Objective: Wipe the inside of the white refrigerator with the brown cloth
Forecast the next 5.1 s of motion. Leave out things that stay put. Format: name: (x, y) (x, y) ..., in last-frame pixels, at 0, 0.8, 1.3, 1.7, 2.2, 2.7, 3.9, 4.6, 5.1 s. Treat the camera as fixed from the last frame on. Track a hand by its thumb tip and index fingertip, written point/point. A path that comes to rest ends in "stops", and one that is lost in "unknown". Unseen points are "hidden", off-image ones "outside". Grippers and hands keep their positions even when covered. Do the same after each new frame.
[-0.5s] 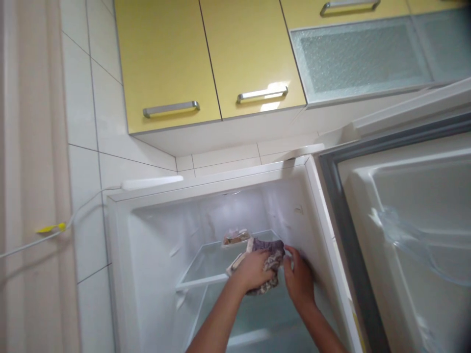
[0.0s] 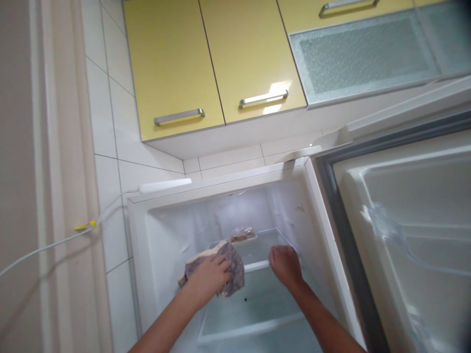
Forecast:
brown patterned cloth: (234, 251) (194, 243) (205, 231) (195, 240) (174, 259) (185, 223) (184, 223) (187, 250) (203, 234)
right hand: (275, 250)/(273, 255) (279, 261)/(274, 255) stops

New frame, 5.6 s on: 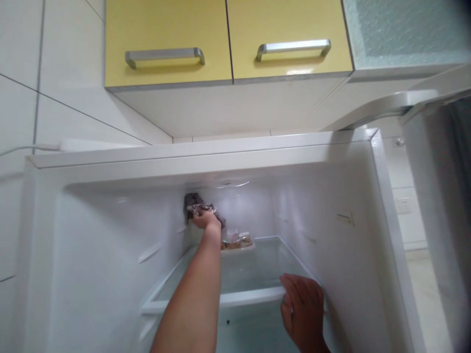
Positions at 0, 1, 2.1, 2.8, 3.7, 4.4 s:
brown patterned cloth: (195, 222) (218, 204) (259, 208) (204, 208) (248, 205) (202, 218)

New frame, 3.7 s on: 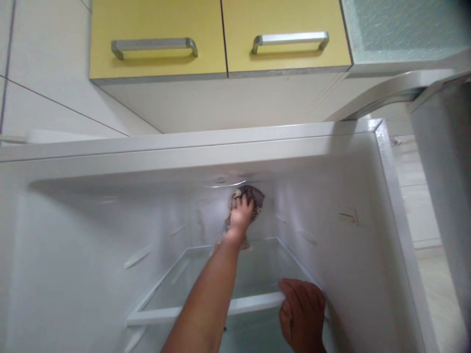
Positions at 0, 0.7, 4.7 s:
brown patterned cloth: (245, 206) (197, 220) (291, 235)
left hand: (248, 208)/(251, 200) (201, 219)/(203, 214) (173, 321)/(171, 301)
right hand: (287, 301)/(279, 287) (287, 301)/(278, 287) (281, 247)/(276, 239)

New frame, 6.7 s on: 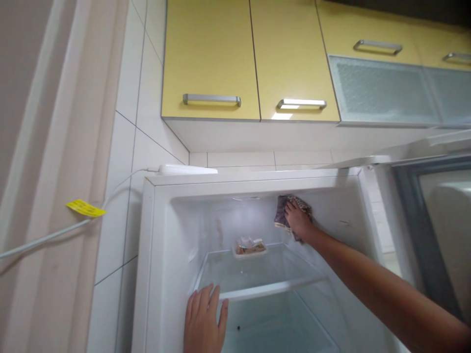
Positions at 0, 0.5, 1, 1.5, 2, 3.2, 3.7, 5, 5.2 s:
brown patterned cloth: (293, 215) (316, 215) (314, 214) hidden hidden (326, 288) (321, 238) (282, 201) (294, 201)
right hand: (288, 218)/(284, 216) (309, 223)/(304, 215) (314, 244)/(299, 215) unknown

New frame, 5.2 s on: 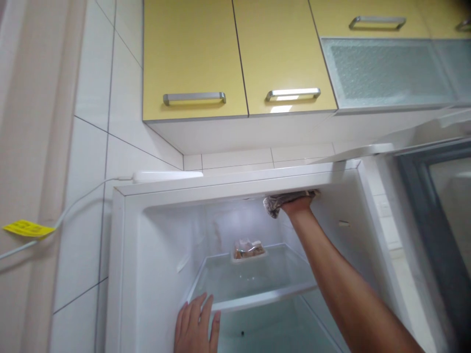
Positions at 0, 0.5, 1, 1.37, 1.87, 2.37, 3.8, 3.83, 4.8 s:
brown patterned cloth: (288, 201) (275, 204) (258, 208) (303, 202) (275, 203) hidden (320, 202) (317, 202) (192, 217)
left hand: (215, 317)/(213, 299) (217, 316)/(213, 299) (217, 315)/(212, 298) (217, 317)/(214, 299) (214, 318)/(213, 300) (211, 318)/(214, 301) (215, 316)/(213, 301) (215, 317)/(213, 301) (180, 231)/(187, 224)

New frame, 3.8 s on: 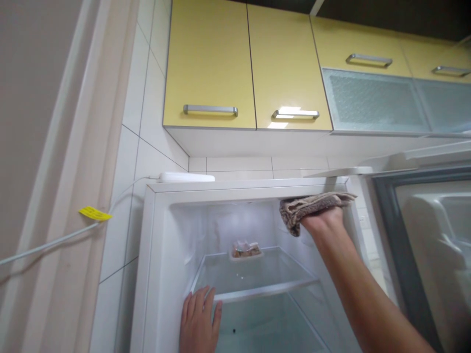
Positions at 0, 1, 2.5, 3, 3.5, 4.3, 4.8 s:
brown patterned cloth: (313, 208) (209, 214) (214, 210) hidden hidden (248, 208) (208, 211)
left hand: (217, 306)/(215, 292) (200, 224)/(206, 219) (197, 200)/(212, 188) unknown
right hand: (327, 182)/(304, 179) (226, 205)/(222, 204) (303, 301)/(297, 282) stops

